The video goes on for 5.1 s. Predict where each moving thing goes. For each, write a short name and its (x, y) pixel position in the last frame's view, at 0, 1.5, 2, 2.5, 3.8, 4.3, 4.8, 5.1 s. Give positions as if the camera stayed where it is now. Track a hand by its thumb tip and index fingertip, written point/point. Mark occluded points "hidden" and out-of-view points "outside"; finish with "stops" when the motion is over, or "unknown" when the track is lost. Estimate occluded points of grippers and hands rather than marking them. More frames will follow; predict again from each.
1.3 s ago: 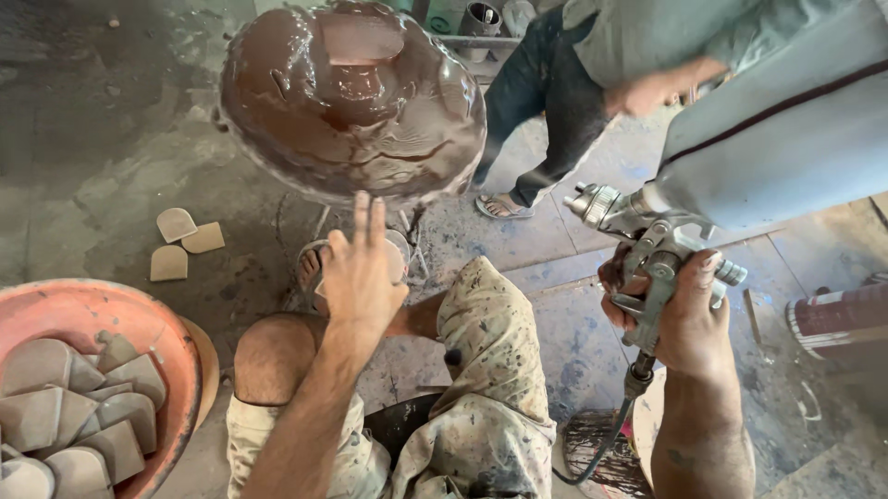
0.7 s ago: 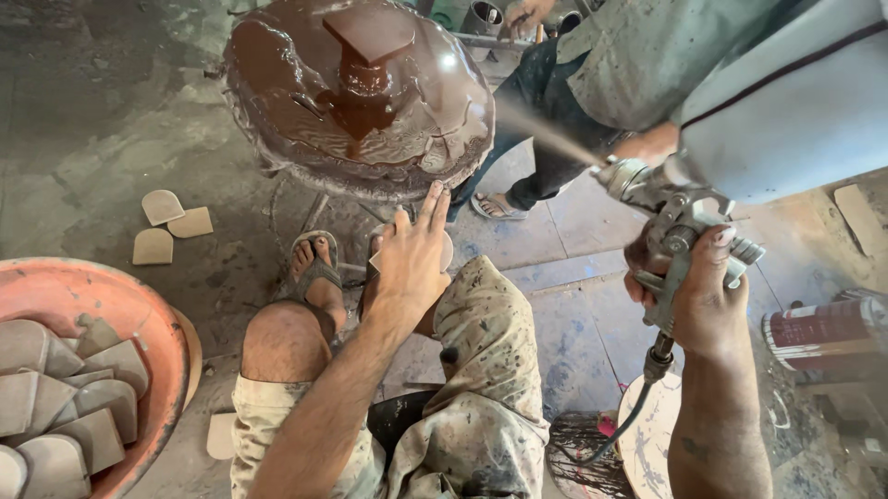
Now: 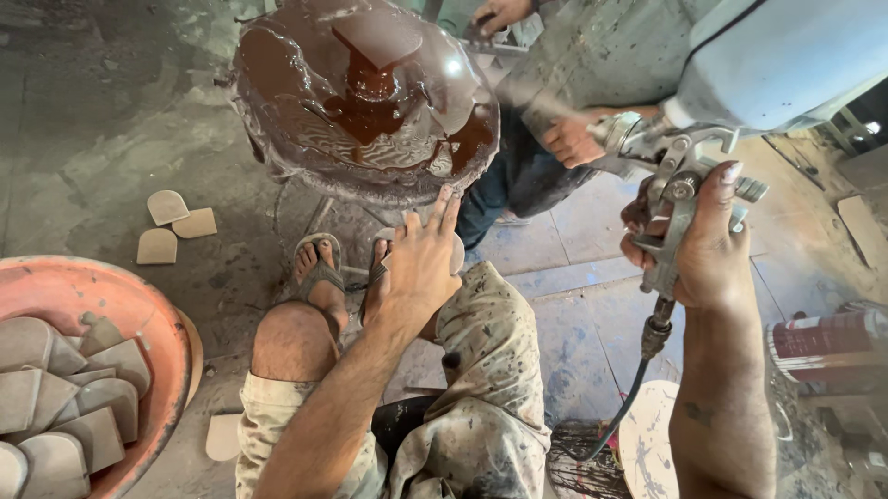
spray gun with white paint cup: (701, 146) (542, 287) (554, 282) (696, 263) (721, 284) (728, 256) (724, 206) (722, 147)
arch-shaped tile: (447, 254) (341, 53) (376, 37) (376, 37) (413, 59) (415, 44) (399, 31) (396, 28)
left hand: (450, 277)/(450, 193) (333, 76)/(300, 47) (324, 52)/(296, 45) (299, 140)/(270, 119) (305, 194)/(280, 148) (356, 230)/(319, 167) (444, 271)/(426, 208) (455, 271)/(444, 209)
right hand: (746, 168)/(655, 192) (535, 318)/(516, 334) (559, 315)/(534, 337) (727, 300)/(640, 293) (754, 332)/(668, 330) (752, 295)/(677, 286) (755, 255)/(636, 241) (755, 181)/(673, 194)

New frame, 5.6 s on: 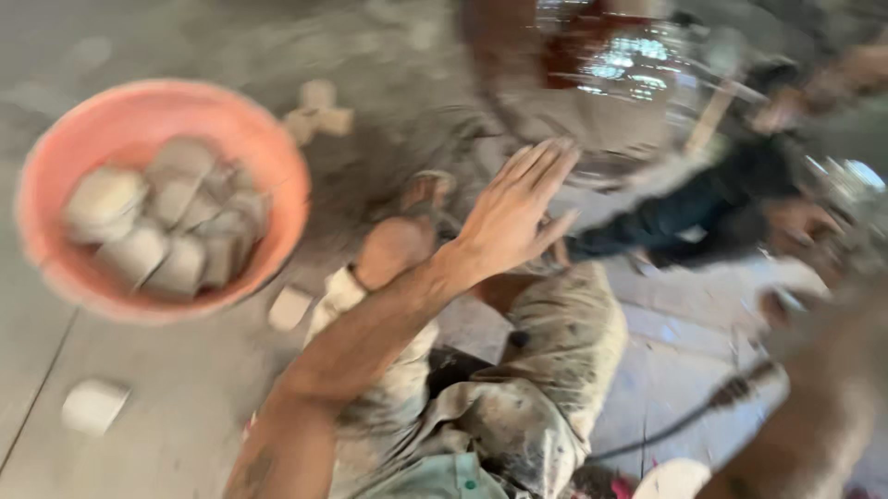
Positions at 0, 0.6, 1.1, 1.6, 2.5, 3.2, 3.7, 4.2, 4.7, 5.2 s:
spray gun with white paint cup: (839, 291) (684, 311) (677, 305) (676, 301) (637, 326) (631, 334) (808, 356) outside outside outside
round paint-covered turntable: (590, 76) (562, 67) stops
arch-shaped tile: hidden (106, 191) (110, 191) (109, 199) (326, 10) (608, 1) outside outside outside (610, 18)
arch-shaped tile: hidden (99, 185) (91, 171) (93, 196) outside outside outside (453, 61) (541, 234) (523, 223)
left hand: (566, 216)/(567, 148) (156, 200)/(90, 184) (95, 172)/(84, 173) (119, 190)/(62, 226) (281, 16)/(270, 10) outside outside (421, 45)/(422, 83) (538, 207)/(536, 165) (501, 203)/(501, 192)
right hand: outside/(841, 261) (670, 314)/(646, 314) (655, 313)/(632, 318) (643, 317)/(619, 325) (614, 353)/(592, 358) (608, 358)/(579, 374) (788, 400)/(717, 366) outside/(799, 375) outside/(777, 411) outside/(792, 438)

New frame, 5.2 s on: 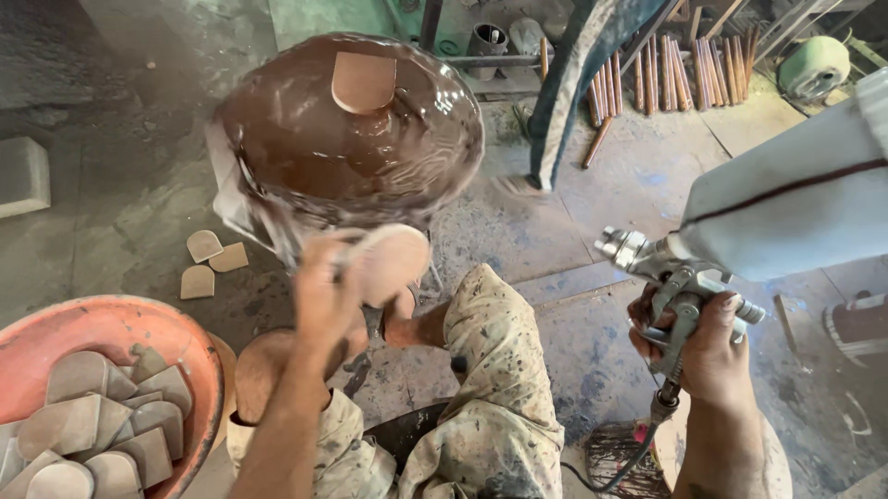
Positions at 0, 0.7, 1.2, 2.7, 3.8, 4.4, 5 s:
spray gun with white paint cup: (715, 249) (710, 239) (695, 186) (531, 278) (653, 262) (723, 231) (709, 217)
round paint-covered turntable: (351, 136) (364, 137) (362, 131) (376, 128) (372, 135) (369, 128) (365, 128)
arch-shaped tile: (364, 82) (390, 79) (385, 68) hidden hidden hidden hidden
arch-shaped tile: (387, 263) (351, 269) (403, 295) (303, 144) (391, 71) (386, 65) (363, 58)
left hand: (359, 258)/(354, 250) (335, 247)/(319, 256) (411, 277)/(391, 276) (309, 182)/(275, 157) (274, 130)/(256, 124) (352, 191)/(310, 197) (367, 205)/(315, 174)
right hand: (740, 300)/(665, 312) (714, 274)/(657, 299) (718, 224)/(654, 248) (528, 326)/(523, 346) (651, 302)/(596, 326) (718, 281)/(650, 279) (714, 268)/(645, 282)

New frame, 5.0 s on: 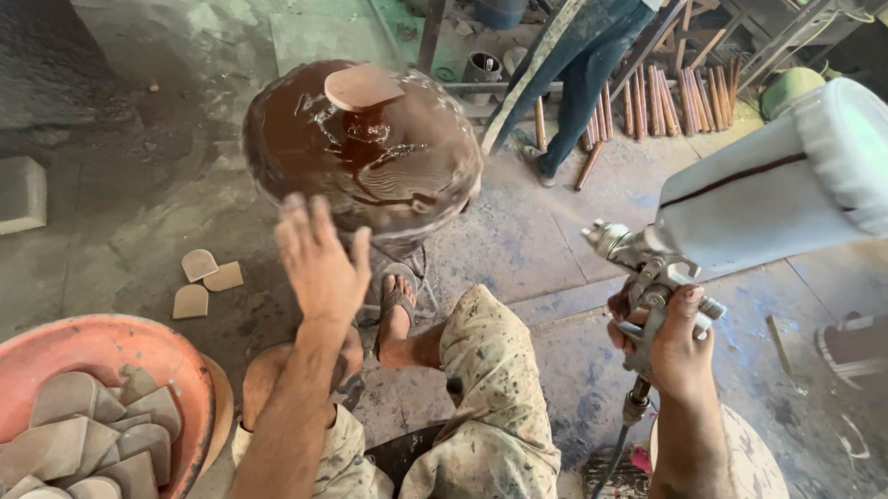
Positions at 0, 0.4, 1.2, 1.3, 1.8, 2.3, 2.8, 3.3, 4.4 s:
spray gun with white paint cup: (694, 243) (688, 243) (665, 251) (662, 249) (665, 195) (593, 226) (580, 255) (585, 269) (539, 286)
arch-shaped tile: (364, 87) (355, 89) (374, 102) (376, 100) (380, 102) hidden hidden hidden hidden
arch-shaped tile: hidden hidden hidden hidden hidden hidden (35, 434) (47, 427) (148, 228)
left hand: (364, 228)/(314, 197) (446, 277)/(404, 231) (436, 293)/(404, 237) (440, 290)/(419, 237) (472, 277)/(461, 223) (362, 277)/(340, 246) (69, 433)/(13, 465) (83, 399)/outside (169, 266)/(128, 193)
right hand: (700, 291)/(635, 305) (709, 290)/(634, 303) (681, 302)/(615, 312) (683, 298)/(612, 309) (686, 228)/(624, 263) (614, 216)/(569, 217) (599, 285)/(557, 290) (582, 296)/(552, 316) (527, 327)/(515, 348)

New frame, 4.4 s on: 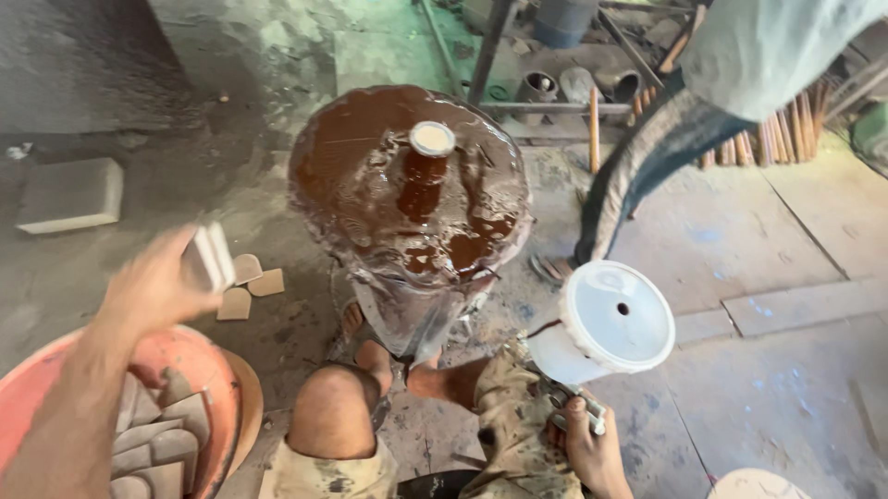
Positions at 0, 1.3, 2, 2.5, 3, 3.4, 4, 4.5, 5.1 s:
spray gun with white paint cup: (590, 349) (727, 360) (793, 366) (782, 342) (774, 342) (740, 323) (722, 273) (687, 267) (554, 355)
round paint-covered turntable: (412, 183) (409, 186) (406, 196) (400, 191) (391, 191) stops
arch-shaped tile: (218, 254) (432, 143) (428, 146) (412, 137) (385, 140) (389, 148) (385, 151) (388, 148) hidden
arch-shaped tile: (203, 259) (303, 245) (399, 343) (379, 342) (454, 364) (417, 353) (473, 355) (379, 333) (257, 284)
left hand: (218, 298)/(188, 224) (314, 219)/(300, 193) (425, 346)/(367, 273) (416, 341)/(369, 304) (475, 389)/(445, 328) (434, 374)/(392, 320) (491, 372)/(454, 312) (374, 293)/(384, 286) (229, 296)/(221, 285)
right hand: (574, 395)/(558, 415) (719, 407)/(653, 417) (794, 433)/(710, 420) (801, 404)/(702, 387) (795, 401)/(701, 390) (759, 386)/(664, 378) (743, 325)/(669, 319) (681, 334)/(620, 328) (554, 408)/(543, 434)

